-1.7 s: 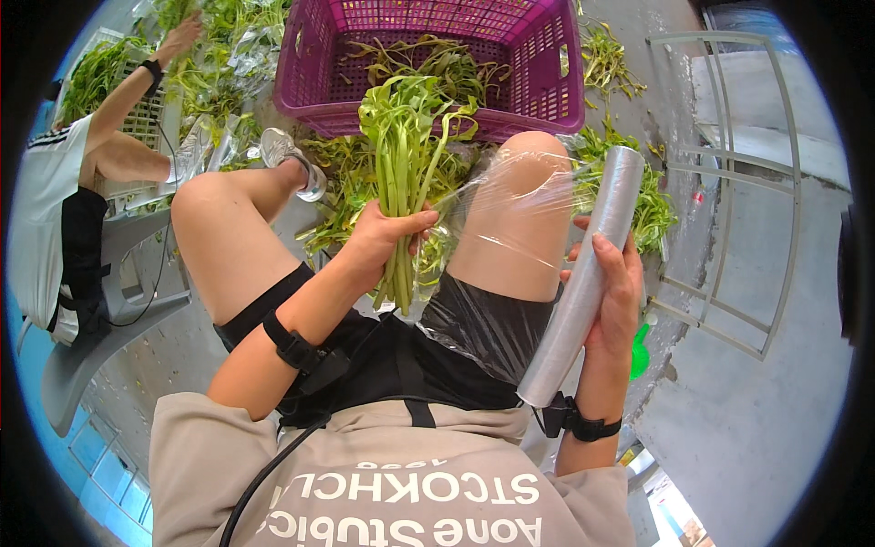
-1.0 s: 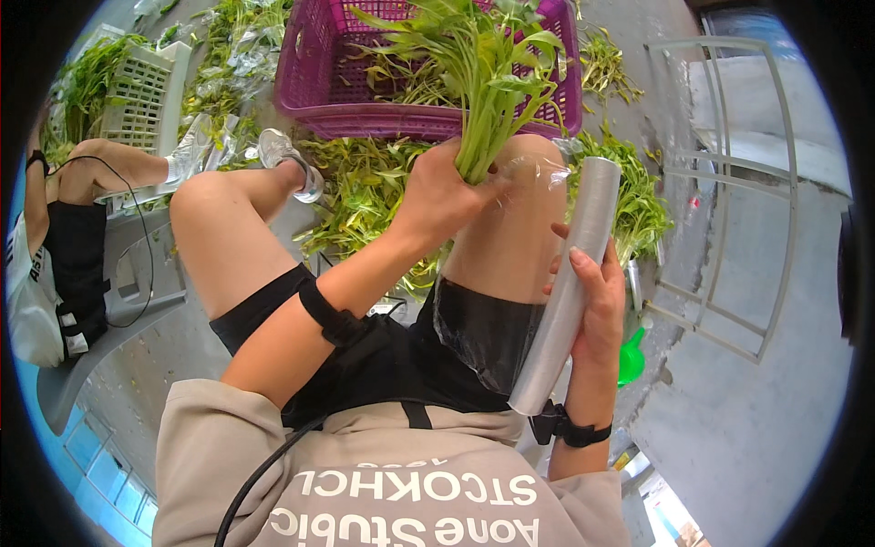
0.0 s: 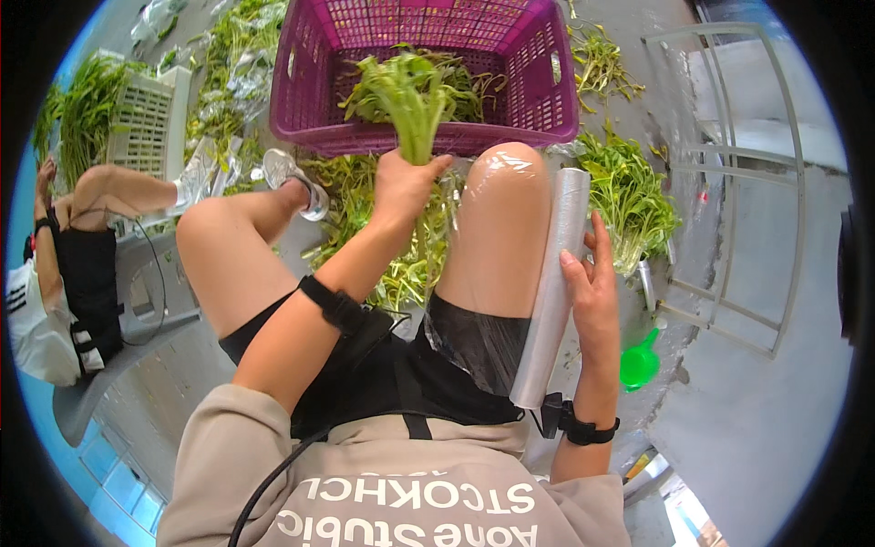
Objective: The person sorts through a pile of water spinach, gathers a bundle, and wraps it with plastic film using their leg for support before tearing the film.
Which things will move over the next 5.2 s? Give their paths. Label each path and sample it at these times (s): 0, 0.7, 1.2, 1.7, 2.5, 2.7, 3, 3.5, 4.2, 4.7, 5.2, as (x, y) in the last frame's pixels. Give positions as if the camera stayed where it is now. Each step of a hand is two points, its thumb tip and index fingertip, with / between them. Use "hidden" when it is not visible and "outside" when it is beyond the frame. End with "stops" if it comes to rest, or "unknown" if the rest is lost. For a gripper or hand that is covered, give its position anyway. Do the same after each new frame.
bunch of water spinach: (414, 123) (509, 102) (516, 107) (526, 150) (500, 151) (512, 154) (522, 153) (363, 96) (322, 165) (531, 115) (530, 113)
roll of plastic film: (552, 290) (547, 285) (529, 281) (525, 302) (490, 310) (500, 319) (526, 312) (558, 278) stops
sheet of clear plastic film: hidden hidden hidden hidden (503, 297) (503, 297) (503, 297) (503, 297) (503, 297) (487, 265) (483, 277)
left hand: (452, 158)/(438, 162) (508, 165)/(490, 147) (511, 172)/(498, 159) (552, 173)/(544, 172) (527, 161)/(519, 168) (540, 160)/(532, 170) (543, 158)/(540, 168) (389, 184)/(367, 192) (371, 223)/(357, 219) (500, 196)/(491, 167) (509, 200)/(497, 172)
right hand: (565, 253)/(594, 215) (557, 245)/(560, 201) (524, 182)/(521, 180) (539, 168)/(524, 168) (512, 287)/(506, 286) (530, 322)/(523, 321) (559, 345)/(545, 348) (552, 279)/(567, 281) (571, 279)/(587, 272) (470, 360)/(471, 345) (435, 386)/(427, 368)

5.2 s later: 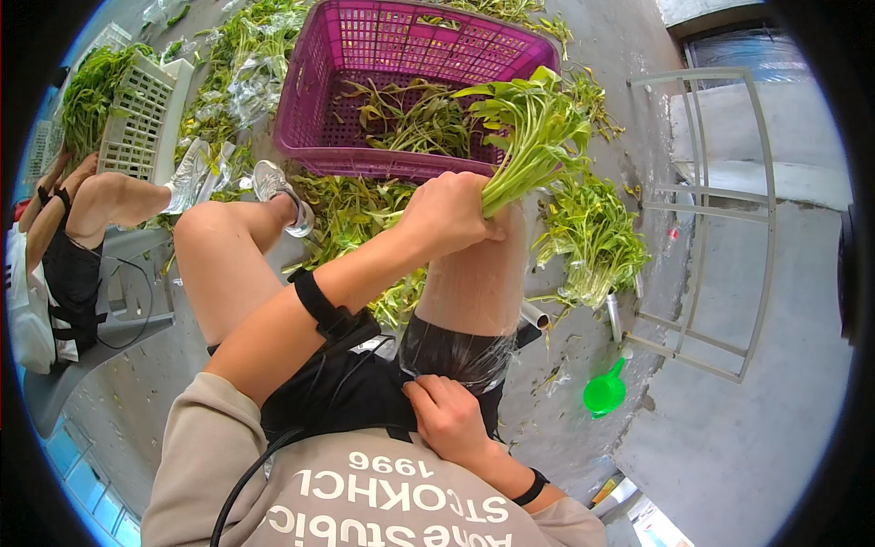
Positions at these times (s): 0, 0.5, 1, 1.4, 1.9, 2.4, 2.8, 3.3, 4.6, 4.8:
bunch of water spinach: (522, 157) (516, 161) (507, 159) (655, 205) (586, 249) (560, 238) (565, 240) (562, 236) (551, 228) (548, 229)
sheet of clear plastic film: (468, 304) (469, 309) (468, 305) (483, 324) (483, 324) (483, 324) (476, 301) (473, 293) (464, 293) (459, 295)
left hand: (497, 234)/(487, 208) (496, 233)/(489, 207) (490, 226)/(480, 207) (534, 239)/(546, 224) (519, 218)/(539, 207) (522, 233)/(534, 221) (481, 180)/(472, 168) (442, 190)/(439, 183) (429, 408)/(440, 377) (441, 395)/(448, 369)
right hand: (419, 403)/(412, 386) (498, 380)/(506, 365) (511, 387)/(514, 375) (574, 259)/(565, 188) (581, 256)/(593, 246) (540, 262)/(550, 238) (534, 245)/(544, 233) (541, 242)/(525, 200) (527, 236)/(510, 214) (524, 235)/(508, 212)

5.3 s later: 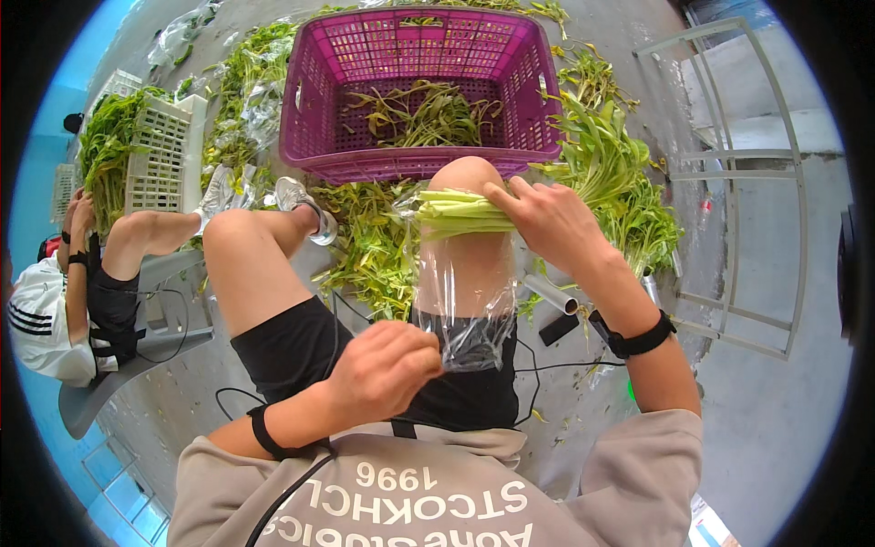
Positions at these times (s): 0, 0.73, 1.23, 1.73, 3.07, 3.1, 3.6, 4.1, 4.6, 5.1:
bunch of water spinach: (544, 202) (543, 204) (543, 205) (542, 205) (543, 218) (543, 217) (538, 212) (545, 217) (545, 221) (488, 157)
sheet of clear plastic film: (465, 284) (463, 281) (464, 281) (439, 272) (435, 260) (436, 259) (464, 149) (454, 189) (432, 219) (383, 268)
left hand: (438, 382)/(438, 365) (443, 357)/(455, 350) (453, 380)/(465, 372) (379, 308)/(392, 306) (423, 340)/(416, 320) (427, 332)/(421, 314) (514, 94)/(508, 79) (472, 140)/(462, 126) (462, 154)/(450, 154) (386, 250)/(423, 219)
right hand: (518, 211)/(496, 188) (518, 213)/(495, 189) (515, 215)/(493, 188) (516, 215)/(494, 189) (514, 228)/(504, 209) (514, 228)/(503, 209) (500, 224)/(493, 208) (511, 231)/(513, 223) (508, 232)/(505, 214) (457, 215)/(451, 206)

